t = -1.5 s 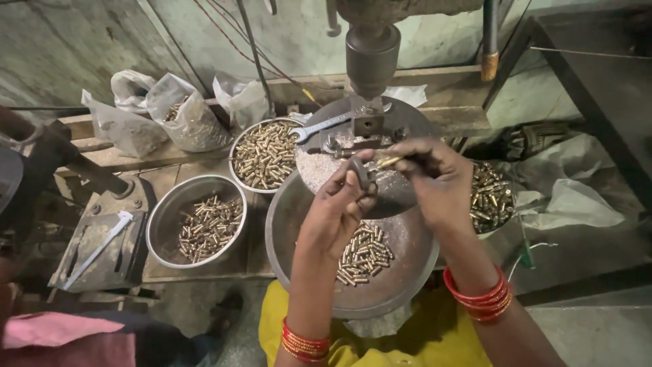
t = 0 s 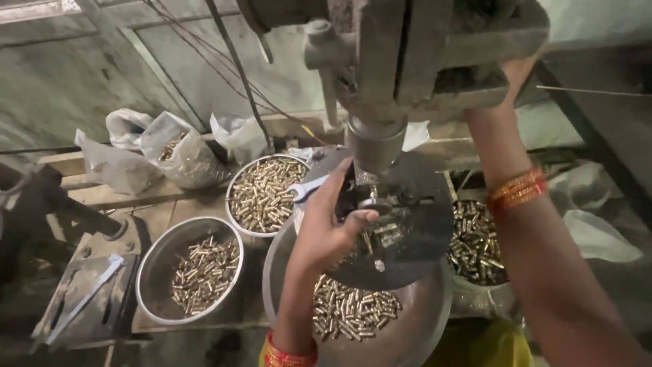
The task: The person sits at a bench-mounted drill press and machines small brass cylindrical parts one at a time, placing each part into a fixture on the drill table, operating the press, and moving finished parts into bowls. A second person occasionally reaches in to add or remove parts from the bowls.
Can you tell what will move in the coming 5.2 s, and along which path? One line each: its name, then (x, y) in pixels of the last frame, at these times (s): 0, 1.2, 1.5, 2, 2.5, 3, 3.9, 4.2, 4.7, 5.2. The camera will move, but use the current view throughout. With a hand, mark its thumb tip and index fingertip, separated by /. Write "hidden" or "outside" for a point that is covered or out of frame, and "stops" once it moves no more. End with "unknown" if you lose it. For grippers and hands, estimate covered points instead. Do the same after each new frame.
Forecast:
round-knobbed metal holder tool: (365, 207) (353, 218) (344, 217) (337, 221) (366, 229) (366, 221) (360, 199) (367, 210) (366, 196) (365, 213)
small brass cylinder: hidden hidden (454, 200) (429, 207) (398, 215) hidden hidden hidden hidden hidden
left hand: (373, 210)/(348, 158) (366, 223)/(359, 203) (349, 224)/(347, 207) (342, 223)/(342, 208) (362, 227)/(372, 210) (371, 225)/(373, 206) (367, 205)/(342, 156) (372, 214)/(349, 165) (372, 198)/(371, 175) (380, 216)/(372, 200)
right hand: (453, 45)/(503, 11) (451, 209)/(453, 204) (468, 200)/(470, 192) (454, 310)/(420, 292) (413, 214)/(408, 205) (402, 221)/(398, 203) (459, 63)/(476, 38) (447, 63)/(479, 35) (438, 213)/(436, 209) (428, 225)/(428, 215)

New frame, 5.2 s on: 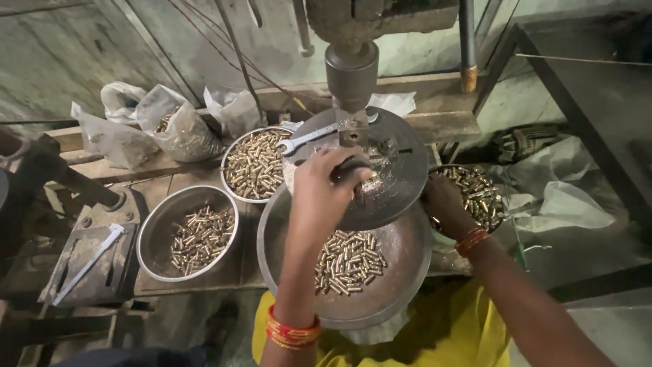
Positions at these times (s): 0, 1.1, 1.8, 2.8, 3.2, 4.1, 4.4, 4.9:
round-knobbed metal holder tool: (352, 167) (375, 194) (348, 163) (355, 175) (346, 148) (337, 179) (369, 190) (344, 157)
drill press feed lever with orange tip: (468, 57) (468, 57) (468, 57) (464, 39) (463, 34) (465, 50) stops
small brass cylinder: hidden (399, 180) (356, 139) hidden hidden hidden hidden hidden
small brass cylinder: hidden hidden hidden hidden hidden (433, 161) (395, 177) hidden
left hand: (367, 169)/(359, 154) (375, 193)/(385, 173) (355, 170)/(356, 149) (361, 174)/(335, 128) (352, 151)/(324, 115) (342, 185)/(344, 166) (373, 191)/(382, 172) (346, 162)/(347, 135)
right hand: (419, 195)/(420, 186) (414, 177)/(411, 169) (396, 164)/(395, 143) (470, 8)/outside (440, 47)/(445, 37) (443, 162)/(441, 151) (405, 172)/(401, 164) (390, 170)/(385, 155)

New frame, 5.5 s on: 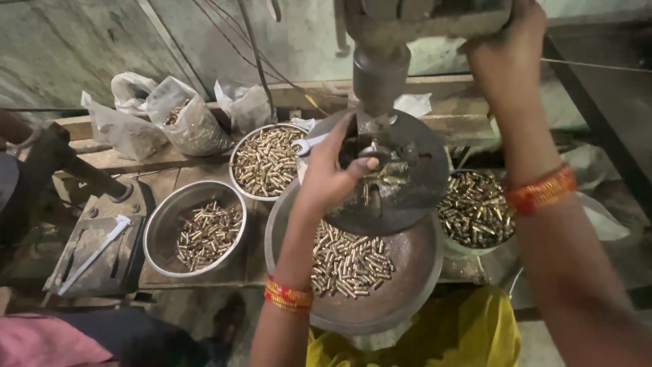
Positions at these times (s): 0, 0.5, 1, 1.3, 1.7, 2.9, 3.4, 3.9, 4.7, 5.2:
round-knobbed metal holder tool: (372, 157) (377, 164) (373, 163) (367, 180) (373, 194) (378, 163) (374, 166) (377, 168) (375, 168) (364, 195)
left hand: (375, 162)/(350, 115) (388, 175)/(370, 130) (386, 166)/(379, 145) (380, 187)/(375, 164) (382, 201)/(386, 178) (357, 172)/(370, 141) (372, 168)/(350, 118) (377, 176)/(360, 126) (384, 172)/(381, 154) (372, 202)/(375, 182)
right hand: (481, 41)/outside outside (455, 206)/(455, 203) (463, 197)/(466, 192) (446, 184)/(441, 174) (430, 191)/(415, 177) (468, 27)/outside (469, 45)/(502, 11) (449, 197)/(445, 186) (446, 187)/(457, 180)

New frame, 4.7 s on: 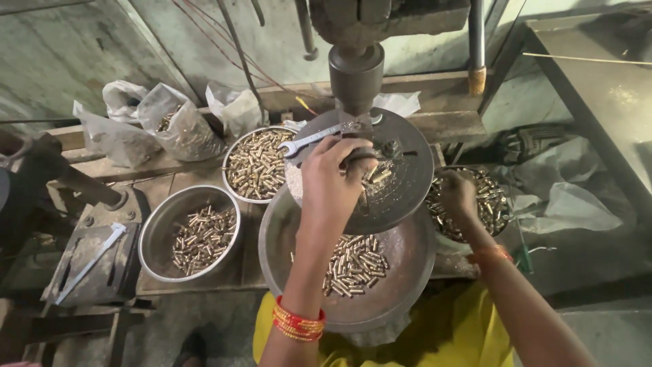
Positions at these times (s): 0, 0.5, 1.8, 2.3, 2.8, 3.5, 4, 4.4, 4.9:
round-knobbed metal holder tool: (362, 156) (353, 183) (359, 148) (359, 167) (357, 154) (351, 187) (339, 199) (327, 191) (356, 157)
drill press feed lever with orange tip: (477, 59) (477, 59) (470, 26) (471, 42) (472, 59) stops
small brass cylinder: hidden hidden hidden hidden hidden (443, 162) (370, 172) hidden hidden
left hand: (371, 160)/(367, 142) (360, 189)/(363, 170) (359, 151)/(335, 106) (367, 167)/(343, 124) (359, 159)/(359, 139) (358, 194)/(359, 174) (349, 203)/(350, 181) (335, 195)/(327, 173) (345, 168)/(358, 140)
right hand: (442, 186)/(437, 175) (434, 173)/(444, 165) (435, 43)/outside (461, 7)/outside (431, 189)/(428, 186) (451, 165)/(451, 155) (375, 168)/(374, 158) (353, 161)/(366, 167) (386, 179)/(381, 163)

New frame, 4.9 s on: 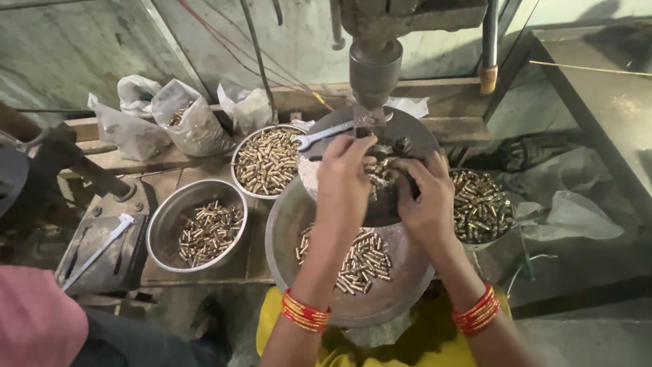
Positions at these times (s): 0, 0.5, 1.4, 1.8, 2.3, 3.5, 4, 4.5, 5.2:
round-knobbed metal holder tool: (371, 154) (371, 147) (372, 144) (372, 150) (363, 173) (374, 151) (374, 151) (370, 147) (378, 142)
drill press feed lever with orange tip: (490, 58) (490, 58) (491, 44) (501, 51) stops
left hand: (359, 165)/(373, 137) (376, 154)/(357, 101) (372, 147)/(345, 114) (383, 152)/(376, 133) (372, 179)/(372, 159) (362, 154)/(360, 123) (377, 155)/(356, 114) (382, 157)/(356, 120) (393, 147)/(387, 128)
right hand: (399, 176)/(396, 161) (466, 97)/(512, 61) (448, 69)/(454, 58) (444, 197)/(445, 197) (458, 156)/(454, 140) (423, 169)/(407, 156) (480, 45)/(508, 2) (458, 27)/(463, 21) (443, 202)/(435, 191)

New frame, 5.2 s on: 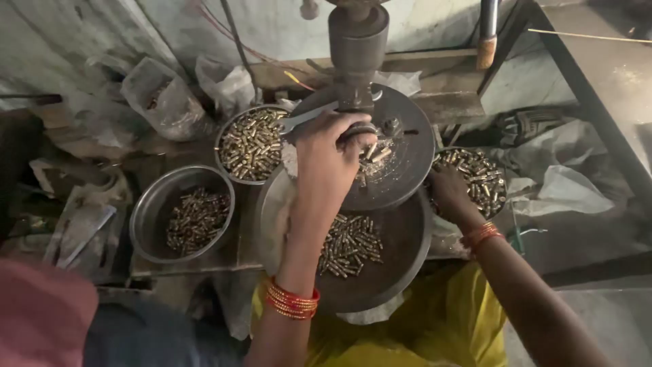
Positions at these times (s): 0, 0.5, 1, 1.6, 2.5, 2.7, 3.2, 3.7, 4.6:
round-knobbed metal holder tool: (358, 133) (339, 155) (373, 169) (355, 142) (363, 170) (361, 146) (358, 138) (343, 167) (359, 144)
small brass cylinder: hidden (450, 137) (400, 156) (359, 119) hidden hidden hidden hidden hidden
left hand: (373, 138)/(367, 118) (348, 160)/(347, 142) (367, 170)/(381, 154) (352, 148)/(355, 124) (371, 170)/(350, 114) (366, 153)/(344, 97) (369, 144)/(361, 127) (352, 175)/(351, 155) (348, 156)/(360, 125)
right hand: (431, 187)/(423, 176) (461, 140)/(460, 130) (412, 146)/(402, 149) (402, 154)/(399, 138) outside outside (446, 182)/(443, 178) (461, 151)/(463, 141) (401, 166)/(384, 155)

